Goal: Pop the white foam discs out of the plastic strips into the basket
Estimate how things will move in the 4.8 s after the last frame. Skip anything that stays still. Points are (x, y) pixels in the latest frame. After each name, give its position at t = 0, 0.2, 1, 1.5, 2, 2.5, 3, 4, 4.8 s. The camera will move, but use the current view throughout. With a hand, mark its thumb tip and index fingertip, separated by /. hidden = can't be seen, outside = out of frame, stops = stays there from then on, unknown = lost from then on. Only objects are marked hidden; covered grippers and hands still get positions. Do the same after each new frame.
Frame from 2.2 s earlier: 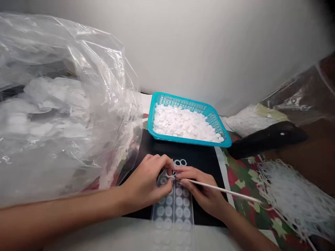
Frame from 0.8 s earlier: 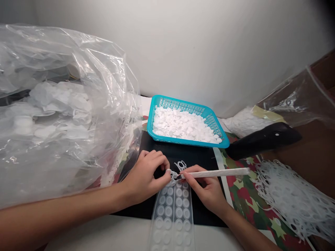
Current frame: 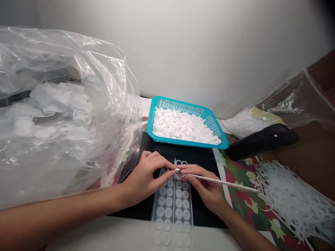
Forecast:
long thin white stick tool: (220, 182) (220, 182) (230, 196) (226, 211) (233, 210) (242, 214) (233, 220) (234, 212) (250, 194)
left hand: (174, 173)/(176, 173) (175, 173)/(175, 174) outside/(200, 223) outside/(198, 215) outside/(197, 215) outside/(196, 213) (172, 250)/(193, 211) outside/(192, 211) outside/(195, 221)
right hand: (189, 177)/(181, 176) (188, 176)/(180, 173) (193, 186)/(184, 183) (190, 192)/(179, 188) (202, 173)/(194, 166) (207, 188)/(199, 182) (198, 192)/(189, 186) (203, 176)/(195, 168) (210, 167)/(204, 160)

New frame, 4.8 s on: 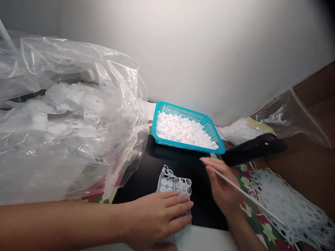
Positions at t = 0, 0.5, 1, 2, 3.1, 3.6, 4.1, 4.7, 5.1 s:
translucent plastic strip with round holes: (174, 208) (173, 203) (172, 205) (174, 203) stops
long thin white stick tool: (244, 193) (234, 196) (209, 208) (224, 213) (208, 221) (200, 225) (236, 203) (212, 223) (208, 224)
left hand: (179, 250)/(194, 219) outside/(196, 235) outside/(194, 236) (162, 249)/(193, 235) outside/(193, 235) outside/(192, 234) outside/(197, 234) outside/(193, 234) outside/(193, 233)
right hand: (209, 169)/(203, 162) (196, 176)/(189, 171) (174, 194)/(167, 190) (193, 186)/(184, 179) (180, 199)/(171, 193) (180, 199)/(171, 192) (207, 180)/(202, 168) (191, 203)/(179, 195) (190, 200)/(178, 191)

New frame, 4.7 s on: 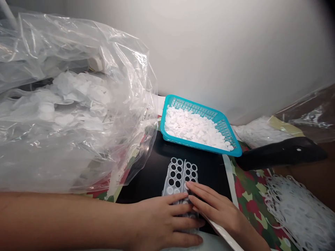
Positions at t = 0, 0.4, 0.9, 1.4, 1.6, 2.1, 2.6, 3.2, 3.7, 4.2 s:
long thin white stick tool: (224, 234) (220, 235) (260, 227) (247, 227) (233, 234) (236, 233) (235, 235) (237, 230) (269, 218) (300, 201)
small white foam disc: hidden hidden hidden (193, 189) (194, 188) (194, 188) (193, 188) (201, 174) (207, 171) (234, 149)
right hand: (199, 207)/(187, 197) (199, 204)/(187, 194) (225, 190)/(220, 179) (216, 197)/(208, 187) (208, 205)/(198, 194) (206, 205)/(197, 199) (204, 207)/(193, 198) (211, 194)/(201, 182) (219, 183)/(213, 174) (243, 162)/(240, 153)

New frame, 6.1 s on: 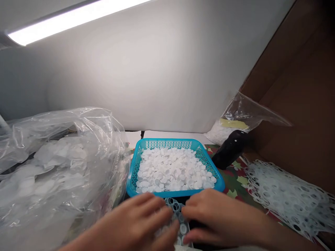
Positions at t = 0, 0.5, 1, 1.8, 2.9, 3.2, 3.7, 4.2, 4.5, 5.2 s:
left hand: (169, 250)/(178, 234) (169, 193)/(168, 155) (169, 167)/(163, 169) (167, 150)/(166, 147) (173, 167)/(162, 171) (173, 164)/(161, 172) (174, 166)/(162, 174) (172, 170)/(174, 170) (171, 172)/(174, 173) (170, 159)/(164, 166)
right hand: (186, 244)/(194, 228) (183, 187)/(172, 160) (175, 159)/(181, 163) (182, 141)/(184, 154) (183, 173)/(185, 176) (192, 178)/(185, 178) (193, 181)/(186, 179) (178, 171)/(178, 169) (179, 174)/(180, 171) (179, 168)/(180, 169)

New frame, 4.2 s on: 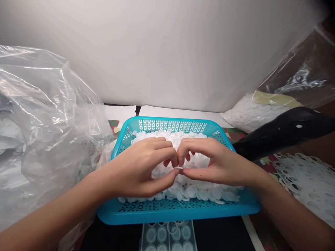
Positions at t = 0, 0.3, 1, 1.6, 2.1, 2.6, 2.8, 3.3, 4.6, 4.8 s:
small white foam disc: (178, 168) (180, 172) (184, 162) (181, 150) hidden hidden hidden hidden hidden hidden
left hand: (174, 170)/(178, 169) (172, 173)/(178, 177) (173, 152)/(161, 163) (167, 187)/(170, 182) (167, 196)/(181, 189) (165, 194)/(168, 192) (166, 193)/(168, 191) (179, 172)/(178, 173) (174, 173)/(169, 175) (174, 174)/(168, 176)
right hand: (184, 171)/(185, 169) (185, 175)/(189, 173) (187, 166)/(189, 169) (181, 153)/(179, 156) (183, 144)/(175, 135) (200, 190)/(192, 187) (198, 190)/(194, 188) (187, 171)/(187, 172) (183, 173)/(180, 177) (183, 173)/(181, 178)

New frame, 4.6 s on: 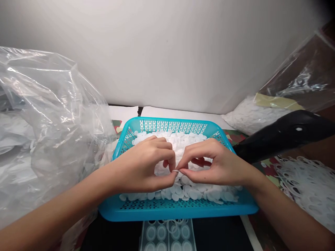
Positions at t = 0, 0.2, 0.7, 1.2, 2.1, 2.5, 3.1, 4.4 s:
left hand: (175, 173)/(169, 174) (174, 174)/(169, 175) (173, 174)/(170, 175) (172, 173)/(169, 176) (177, 177)/(177, 178) (180, 178)/(174, 179) (179, 179)/(174, 179) (182, 182)/(175, 178)
right hand: (184, 173)/(180, 176) (183, 173)/(181, 178) (184, 172)/(181, 175) (185, 173)/(183, 175) (189, 169)/(192, 170) (187, 176)/(184, 177) (186, 177)/(186, 178) (187, 178)/(186, 177)

